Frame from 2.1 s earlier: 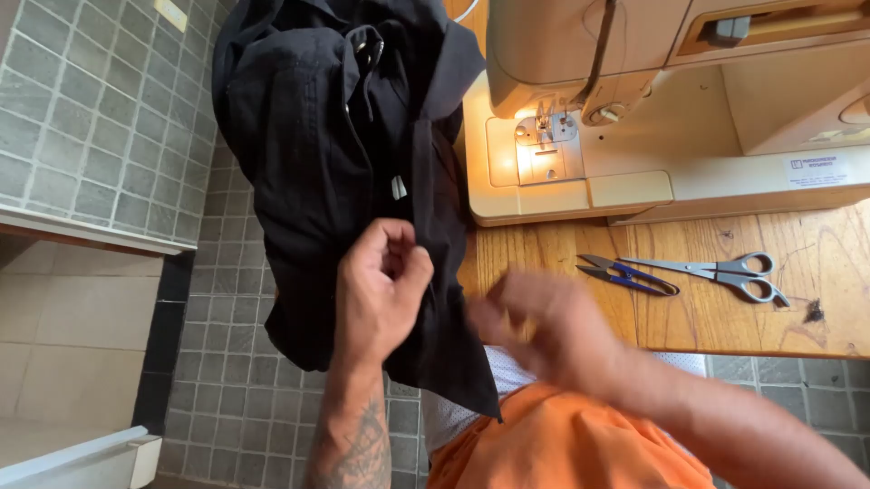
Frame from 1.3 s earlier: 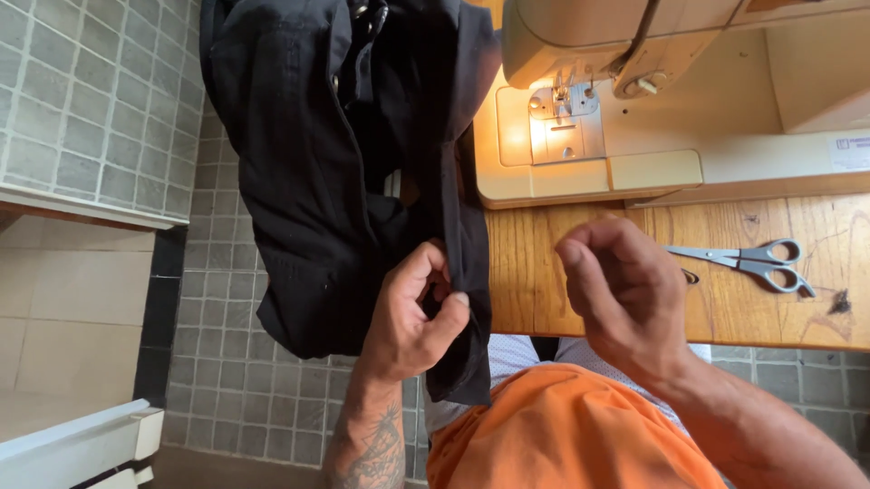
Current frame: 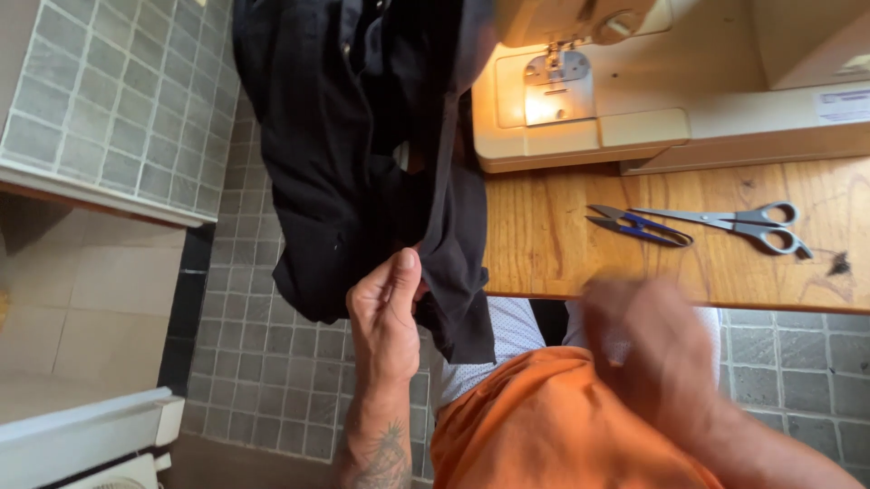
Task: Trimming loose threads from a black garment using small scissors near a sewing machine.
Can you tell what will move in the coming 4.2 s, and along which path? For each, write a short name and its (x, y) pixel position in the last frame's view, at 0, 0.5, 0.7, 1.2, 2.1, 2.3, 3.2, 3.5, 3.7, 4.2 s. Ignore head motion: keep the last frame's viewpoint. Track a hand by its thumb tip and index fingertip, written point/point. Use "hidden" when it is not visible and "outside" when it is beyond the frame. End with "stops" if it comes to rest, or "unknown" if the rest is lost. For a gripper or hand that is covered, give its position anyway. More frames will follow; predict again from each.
small blue thread snips: (640, 227) (618, 241) (598, 257) (488, 226) (511, 217) (520, 216) (519, 255) (524, 284) (529, 307) (496, 262)
left hand: (408, 252)/(416, 298) (388, 277)/(410, 263) (378, 271)/(405, 261) (403, 279)/(429, 268) (446, 331)/(393, 275) (454, 258)/(440, 225) (462, 289)/(439, 255) (462, 284)/(450, 260) (472, 276)/(472, 264) (459, 293)/(464, 290)
right hand: (559, 327)/(559, 277) (624, 244)/(634, 235) (604, 259)/(595, 244) (445, 243)/(446, 246) (489, 249)/(496, 250) (494, 246)/(515, 260) (476, 266)/(467, 234) (499, 296)/(492, 303) (489, 303)/(488, 294) (488, 288)/(485, 244)

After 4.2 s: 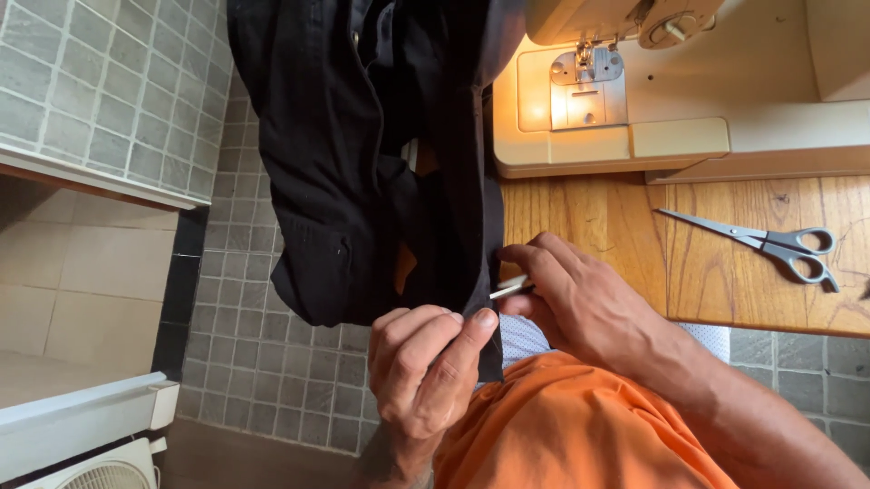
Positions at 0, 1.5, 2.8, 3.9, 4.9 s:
black garment: (374, 166) (389, 153) (389, 157) (393, 152) (433, 192)
small blue thread snips: (521, 285) (633, 261) (559, 285) (657, 265) (774, 341)
left hand: (478, 316)/(485, 315) (585, 304)/(543, 263) (566, 361)/(561, 353) (533, 327)/(525, 349) (337, 42)/(361, 44)
right hand: (505, 304)/(502, 255) (566, 282)/(586, 271) (552, 300)/(562, 260) (626, 261)/(633, 285) (721, 329)/(720, 296)

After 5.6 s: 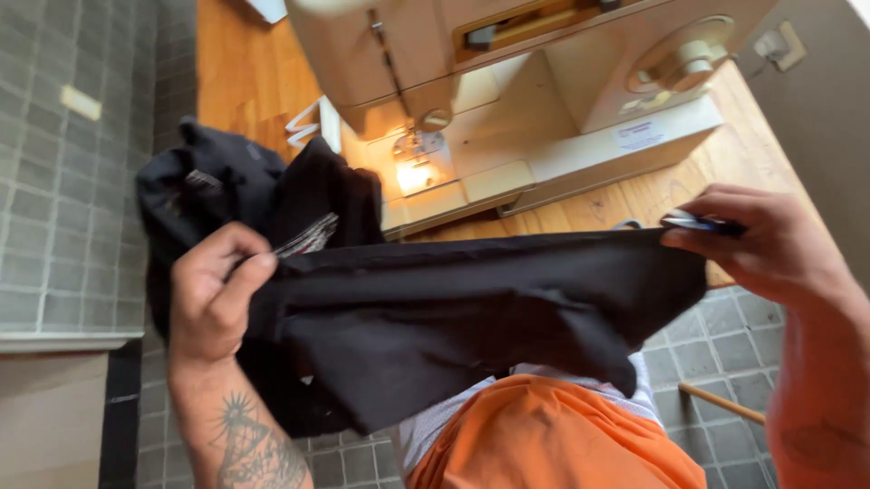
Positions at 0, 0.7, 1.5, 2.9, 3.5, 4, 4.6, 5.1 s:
black garment: (353, 292) (327, 281) (407, 221) (375, 233) (368, 231) (371, 232) (348, 235) (317, 253)
small blue thread snips: (704, 224) (691, 199) (678, 229) (664, 238) (651, 238) (648, 237) (670, 226) (684, 217)
left hand: (266, 254)/(264, 269) (599, 260)/(588, 195) (599, 230)/(574, 234) (585, 232)/(563, 236) (598, 249)/(575, 246) (595, 251)/(580, 246) (605, 249)/(582, 247) (590, 239)/(586, 232)
right hand: (668, 241)/(682, 234) (659, 217)/(639, 200) (690, 239)/(657, 213) (666, 254)/(656, 225) (654, 246)/(654, 221) (650, 244)/(651, 223) (617, 233)/(622, 222) (623, 240)/(637, 206)

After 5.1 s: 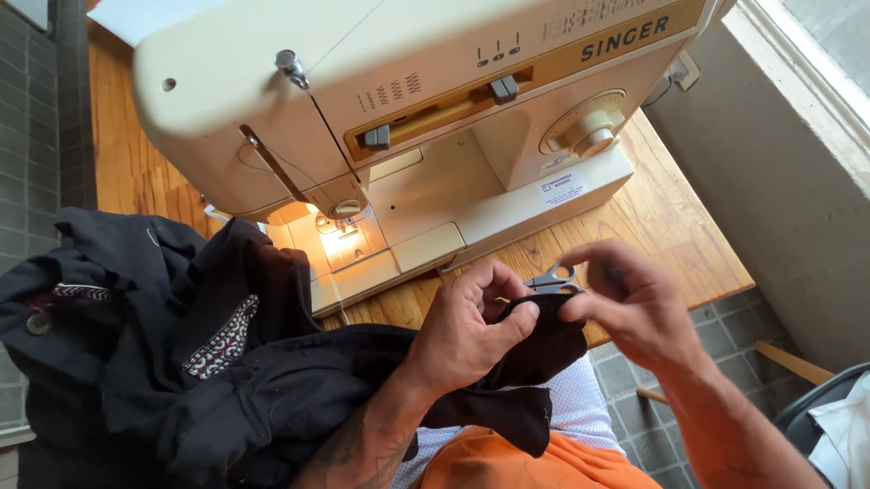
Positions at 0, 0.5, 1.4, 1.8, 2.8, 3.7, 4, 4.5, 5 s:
black garment: (238, 360) (239, 367) (213, 365) (200, 338) (186, 333) (180, 337) (179, 337) (176, 339) (173, 341)
small blue thread snips: (612, 276) (621, 269) (491, 238) (493, 269) (447, 264) (441, 263) (435, 260) stops
left hand: (527, 307)/(522, 297) (477, 342)/(462, 341) (358, 296)/(327, 325) (338, 295)/(317, 311) (317, 277)/(384, 234) (322, 278)/(384, 232) (321, 280)/(391, 237) (324, 284)/(395, 244) (319, 279)/(399, 245)
right hand: (558, 303)/(568, 265) (576, 290)/(579, 294) (464, 249)/(463, 240) (491, 275)/(489, 241) (457, 268)/(448, 239) (454, 264)/(445, 239) (450, 262)/(440, 242) (442, 257)/(432, 243) (449, 261)/(437, 242)

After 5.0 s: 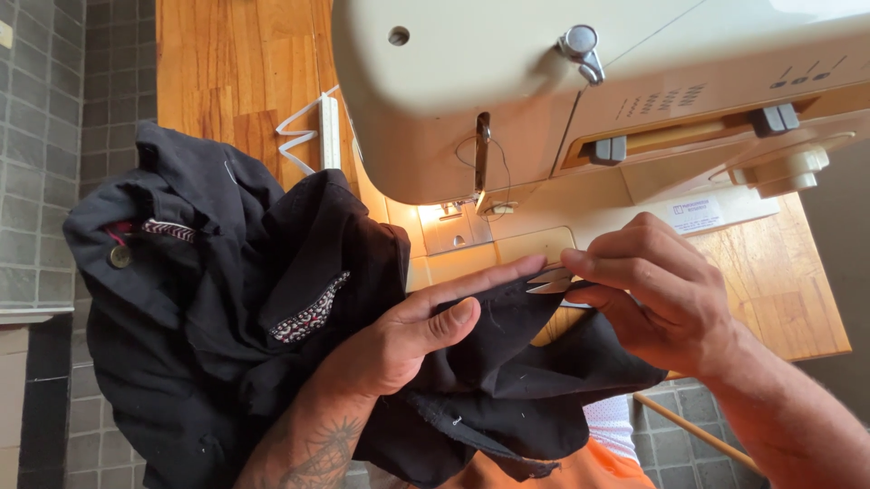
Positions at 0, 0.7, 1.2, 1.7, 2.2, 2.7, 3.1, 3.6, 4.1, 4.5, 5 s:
black garment: (292, 333) (293, 337) (293, 335) (295, 339) (301, 348) (292, 346) (293, 342) (286, 343) stops
small blue thread snips: (560, 280) (552, 282) (571, 278) (555, 285) (552, 292) (555, 288) (555, 288) (552, 289) (538, 289) stops
left hand: (478, 301)/(540, 262) (471, 294)/(537, 267) (493, 289)/(529, 274) (476, 283)/(472, 340) (486, 290)/(455, 339) (490, 288)/(519, 329) (489, 287)/(495, 338) (491, 281)/(492, 334) (490, 279)/(473, 337) (489, 279)/(525, 321) (489, 276)/(533, 314)
right hand: (576, 283)/(571, 261) (565, 279)/(560, 267) (578, 282)/(584, 254) (563, 296)/(559, 262) (560, 301)/(558, 268) (566, 292)/(564, 272) (566, 287)/(562, 273) (564, 289)/(563, 271) (556, 288)/(548, 271) stops

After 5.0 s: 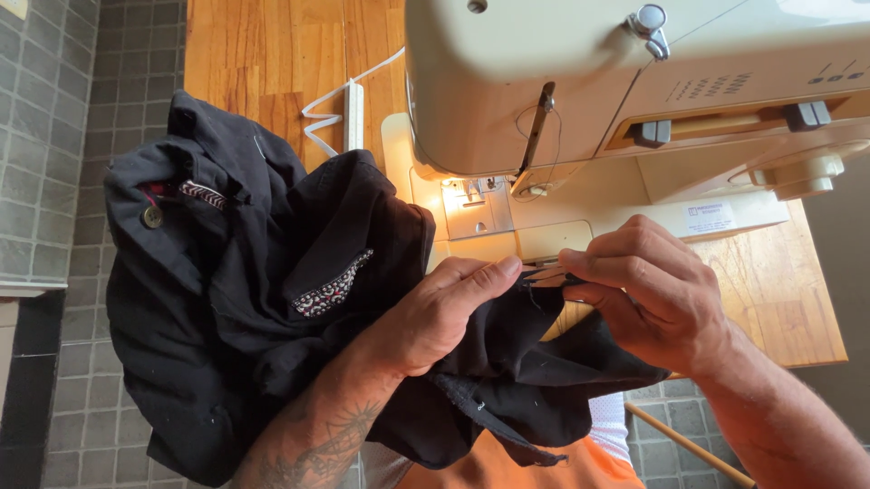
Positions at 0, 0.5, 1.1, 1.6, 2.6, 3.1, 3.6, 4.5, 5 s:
black garment: (313, 312) (315, 313) (320, 314) (339, 313) (355, 288) (355, 283) (339, 293) stops
small blue thread snips: (556, 276) (559, 277) (625, 263) (738, 261) (609, 251) (600, 254) (593, 257) (591, 259) (585, 261)
left hand: (518, 257)/(556, 298) (520, 259)/(556, 299) (520, 257)/(566, 287) (537, 324)/(500, 313) (543, 277)/(561, 220) (535, 283)/(562, 213) (527, 272)/(562, 210) (526, 259)/(561, 211) (516, 255)/(557, 207)
right hand: (575, 275)/(567, 259) (577, 273)/(572, 270) (594, 310)/(591, 231) (683, 279)/(693, 297) (617, 254)/(623, 220) (614, 257)/(618, 230) (612, 262)/(614, 233) (611, 266)/(616, 234) (599, 266)/(607, 239)

